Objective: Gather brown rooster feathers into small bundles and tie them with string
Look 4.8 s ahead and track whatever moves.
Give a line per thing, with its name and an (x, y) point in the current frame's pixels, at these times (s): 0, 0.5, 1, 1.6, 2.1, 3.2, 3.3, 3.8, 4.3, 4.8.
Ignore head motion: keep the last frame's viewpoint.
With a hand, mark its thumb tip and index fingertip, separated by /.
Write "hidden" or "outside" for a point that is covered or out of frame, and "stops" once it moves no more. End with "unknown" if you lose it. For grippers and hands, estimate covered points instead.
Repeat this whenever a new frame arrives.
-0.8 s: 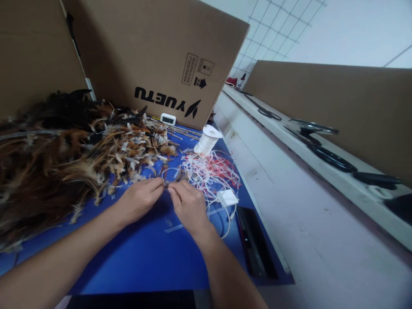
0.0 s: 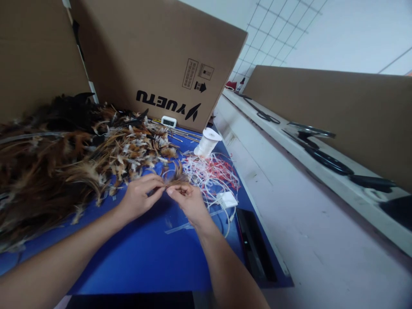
small brown feather bundle: (174, 181) (175, 180) (175, 181) (174, 182) (170, 183) (167, 187) (168, 187) (170, 191) (170, 190) (169, 193)
left hand: (163, 187)/(166, 189) (165, 194)/(168, 196) (168, 187)/(166, 186) (167, 187)/(165, 191) (165, 190)/(165, 192) (165, 188)/(162, 192) (166, 190)/(163, 193) (170, 192)/(162, 189) (173, 199)/(169, 200) (172, 196)/(168, 197)
right hand: (168, 189)/(168, 192) (169, 187)/(172, 190) (172, 188)/(176, 190) (171, 189)/(176, 191) (166, 193)/(173, 194) (169, 191)/(168, 190) (170, 190)/(170, 188) (176, 190)/(178, 185) (171, 194)/(171, 193) (171, 193)/(169, 192)

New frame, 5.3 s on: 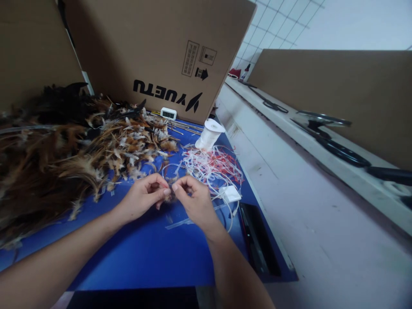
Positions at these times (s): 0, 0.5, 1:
right hand: (174, 185)/(174, 191) (170, 190)/(172, 196) (169, 190)/(166, 189)

